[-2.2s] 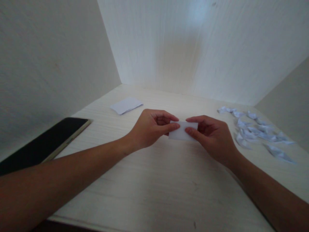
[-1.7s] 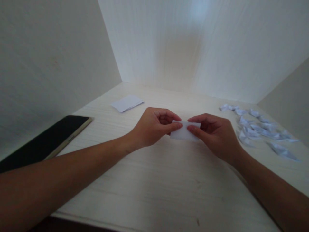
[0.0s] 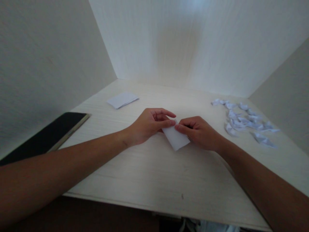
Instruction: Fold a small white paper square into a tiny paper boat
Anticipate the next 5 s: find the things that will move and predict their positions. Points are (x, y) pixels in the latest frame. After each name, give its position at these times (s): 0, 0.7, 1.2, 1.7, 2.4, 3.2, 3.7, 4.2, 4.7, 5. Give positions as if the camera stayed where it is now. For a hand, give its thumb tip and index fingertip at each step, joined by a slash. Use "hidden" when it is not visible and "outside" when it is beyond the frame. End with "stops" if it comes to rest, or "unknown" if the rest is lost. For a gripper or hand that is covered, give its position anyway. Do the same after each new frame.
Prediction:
small folded white paper: (176, 137) (175, 138) (175, 137) (174, 137) (174, 131) (174, 130) (174, 128) (175, 125) (177, 123) (178, 122)
left hand: (176, 123)/(176, 119) (175, 128)/(173, 121) (174, 127)/(173, 121) (173, 129)/(173, 121) (171, 121)/(171, 112) (172, 123)/(171, 117) (171, 121)/(169, 114) (173, 124)/(170, 114) (172, 126)/(172, 114) (172, 130)/(174, 117)
right hand: (174, 127)/(185, 137) (175, 128)/(184, 136) (175, 127)/(183, 135) (176, 126)/(182, 135) (178, 120)/(184, 130) (179, 119)/(183, 129) (180, 117)/(184, 128) (182, 116)/(186, 128) (184, 115)/(188, 126) (185, 115)/(187, 126)

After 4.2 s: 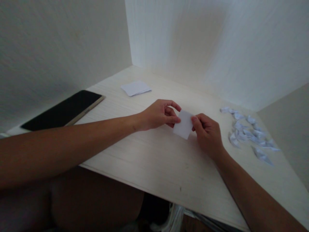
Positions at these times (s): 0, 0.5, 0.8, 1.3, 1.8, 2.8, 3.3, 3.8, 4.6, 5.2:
small folded white paper: (184, 124) (186, 123) (188, 123) (188, 121) (189, 120) (181, 121) (180, 115) (201, 121) (183, 125) (185, 122)
left hand: (183, 123)/(181, 113) (181, 125)/(183, 114) (180, 128)/(184, 117) (180, 128)/(185, 114) (179, 131)/(186, 116) (183, 123)/(181, 127) (179, 118)/(179, 114) (186, 118)/(187, 107) (183, 116)/(181, 121) (184, 119)/(181, 124)
right hand: (193, 118)/(194, 129) (195, 117)/(196, 128) (196, 117)/(195, 128) (197, 115)/(196, 126) (198, 114)/(198, 126) (184, 123)/(190, 131) (186, 126)/(184, 114) (190, 120)/(189, 118) (187, 122)/(188, 127) (190, 119)/(192, 125)

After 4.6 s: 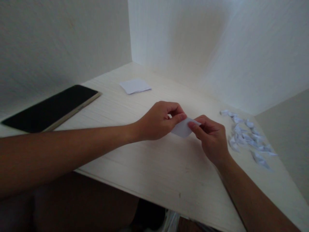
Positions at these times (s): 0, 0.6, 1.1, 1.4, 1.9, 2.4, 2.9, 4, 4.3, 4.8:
small folded white paper: (185, 128) (187, 124) (189, 124) (192, 121) (195, 116) (190, 115) (186, 114) (193, 119) stops
left hand: (186, 117)/(183, 123) (186, 121)/(182, 126) (185, 125)/(180, 130) (185, 127)/(181, 133) (188, 118)/(184, 121) (186, 115)/(183, 99) (185, 116)/(180, 112) (190, 122)/(192, 113) stops
right hand: (189, 124)/(190, 129) (192, 121)/(193, 127) (194, 119)/(195, 125) (197, 116)/(196, 122) (202, 114)/(198, 116) (188, 127)/(184, 127) (188, 125)/(186, 124) (198, 118)/(197, 125) (200, 118)/(201, 122) (201, 118)/(200, 121)

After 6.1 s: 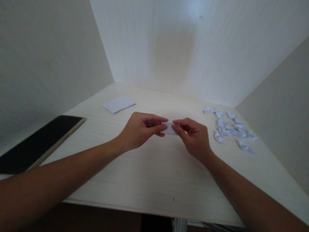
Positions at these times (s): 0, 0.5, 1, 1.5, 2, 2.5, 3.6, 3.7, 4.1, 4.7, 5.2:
small folded white paper: (169, 128) (170, 128) (170, 129) (169, 132) (169, 134) (169, 134) (173, 131) (174, 131) (174, 130) (176, 129) (177, 131)
left hand: (169, 128)/(169, 122) (169, 126)/(168, 122) (169, 127)/(169, 122) (169, 130)/(172, 126) (169, 131)/(170, 128) (169, 130)/(167, 132) (173, 132)/(168, 129) (173, 132)/(169, 129) (170, 132)/(169, 131) (171, 132)/(170, 126) (173, 133)/(172, 131)
right hand: (174, 127)/(172, 124) (174, 127)/(172, 125) (174, 127)/(172, 125) (171, 131)/(169, 128) (171, 131)/(169, 130) (172, 131)/(173, 134) (177, 127)/(176, 132) (178, 127)/(176, 132) (182, 130)/(178, 131) stops

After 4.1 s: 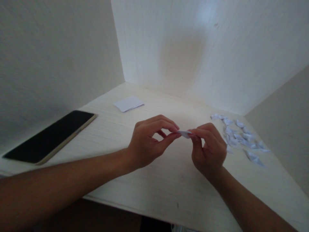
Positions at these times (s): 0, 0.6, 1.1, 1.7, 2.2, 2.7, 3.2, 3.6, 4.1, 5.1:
small folded white paper: (184, 134) (186, 133) (187, 135) (184, 137) (178, 142) (180, 138) (179, 145) (181, 144) (182, 142) (183, 138)
left hand: (180, 136)/(179, 134) (181, 136)/(180, 129) (183, 137)/(182, 135) (183, 135)/(181, 136) (180, 135)/(178, 139) (181, 136)/(177, 138) (180, 139)/(173, 143) (184, 140)/(176, 146) (187, 139)/(180, 146) (186, 148)/(180, 155)
right hand: (192, 134)/(188, 135) (194, 133)/(189, 134) (193, 134)/(189, 136) (188, 134)/(187, 139) (181, 137)/(180, 143) (184, 133)/(184, 140) (180, 135)/(179, 141) (182, 134)/(181, 140) (183, 132)/(184, 139) (186, 130)/(184, 136)

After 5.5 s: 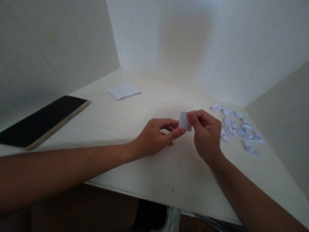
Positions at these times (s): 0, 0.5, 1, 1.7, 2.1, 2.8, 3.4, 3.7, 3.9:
small folded white paper: (185, 121) (194, 116) (181, 124) (178, 127) (178, 127) (176, 128) (174, 128) (173, 122) (173, 125)
left hand: (185, 133)/(185, 131) (182, 136)/(178, 144) (181, 133)/(176, 141) (179, 128)/(176, 139) (177, 125)/(175, 135) (174, 121)/(173, 129) (173, 119)/(173, 124) (171, 114)/(170, 118) (176, 120)/(173, 121)
right hand: (188, 113)/(186, 119) (199, 108)/(196, 114) (184, 117)/(183, 122) (181, 119)/(181, 127) (181, 118)/(181, 126) (179, 121)/(179, 127) (178, 120)/(178, 129) (176, 121)/(177, 125) (175, 123)/(176, 127)

